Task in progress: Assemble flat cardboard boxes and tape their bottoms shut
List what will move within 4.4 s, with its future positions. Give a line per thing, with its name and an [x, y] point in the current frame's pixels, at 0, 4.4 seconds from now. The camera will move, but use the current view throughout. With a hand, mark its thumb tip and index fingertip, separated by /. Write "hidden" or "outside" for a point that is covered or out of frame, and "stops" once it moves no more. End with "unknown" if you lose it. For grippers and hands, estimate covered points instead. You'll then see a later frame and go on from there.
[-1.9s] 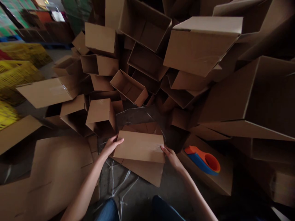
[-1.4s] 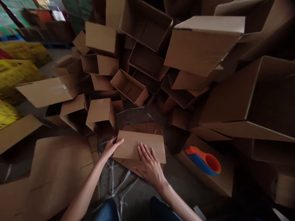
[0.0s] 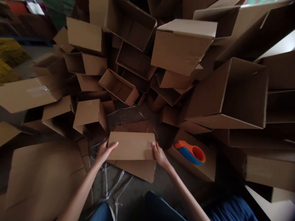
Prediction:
taped brown cardboard box: [132, 146] outside
left hand: [118, 142]/[116, 140] [79, 118]/[89, 113]

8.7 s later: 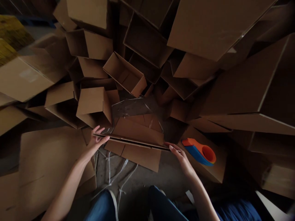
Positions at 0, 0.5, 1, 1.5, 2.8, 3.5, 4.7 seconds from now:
folding brown cardboard box: [135, 142] [135, 142] [136, 143] [132, 143] [131, 142] [130, 143] [143, 156]
left hand: [108, 135]/[101, 126] [109, 137]/[101, 125] [110, 138]/[102, 125] [107, 138]/[97, 124] [108, 139]/[91, 124] [121, 153]/[99, 127] unknown
right hand: [170, 145]/[165, 142] [172, 143]/[167, 139] [174, 144]/[169, 139] [167, 156]/[164, 144] [159, 160]/[156, 145] [145, 169]/[146, 143] [156, 143]/[153, 146]

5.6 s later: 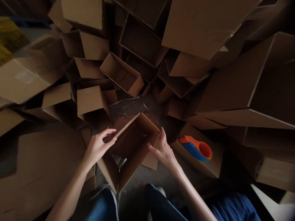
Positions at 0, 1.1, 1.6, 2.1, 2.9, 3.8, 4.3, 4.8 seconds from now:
folding brown cardboard box: [129, 150] [130, 142] [129, 142] [128, 143] [130, 142] [129, 140] [130, 137] [130, 133]
left hand: [116, 138]/[117, 132] [118, 125]/[120, 125] [119, 126]/[120, 125] [99, 133]/[103, 119] [107, 151]/[111, 128] [122, 144]/[104, 127] [120, 135]/[111, 125] [119, 127]/[113, 122]
right hand: [149, 143]/[158, 129] [152, 142]/[157, 125] [149, 143]/[145, 131] [149, 143]/[144, 133] [151, 145]/[145, 133] [149, 142]/[144, 134] [144, 144]/[147, 135] [135, 143]/[147, 138]

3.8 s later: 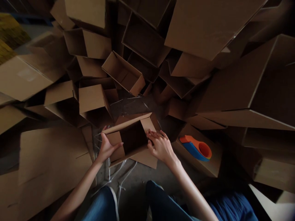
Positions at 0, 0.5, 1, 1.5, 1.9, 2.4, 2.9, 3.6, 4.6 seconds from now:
folding brown cardboard box: [130, 139] [132, 135] [132, 131] [132, 132] [131, 133] [131, 131] [132, 130] [131, 132] [131, 134]
left hand: [124, 142]/[106, 126] [122, 134]/[112, 123] [121, 125]/[114, 120] [120, 125]/[114, 121] [120, 124]/[113, 120] [116, 124]/[114, 121] [118, 131]/[114, 120] [117, 131]/[112, 119] [116, 134]/[110, 119]
right hand: [150, 141]/[145, 133] [146, 142]/[148, 133] [136, 142]/[148, 137] [137, 142]/[147, 140] [136, 140]/[146, 138] [134, 134]/[140, 129] [134, 133]/[138, 126] [140, 143]/[136, 117] [138, 141]/[137, 129]

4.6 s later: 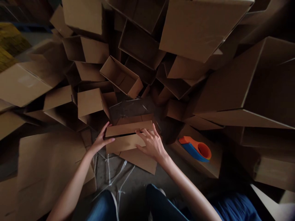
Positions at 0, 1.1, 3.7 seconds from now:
left hand: [114, 137]/[109, 122] [114, 137]/[112, 128] [112, 143]/[118, 129]
right hand: [136, 143]/[135, 131] [140, 132]/[138, 135] [134, 140]/[139, 119]

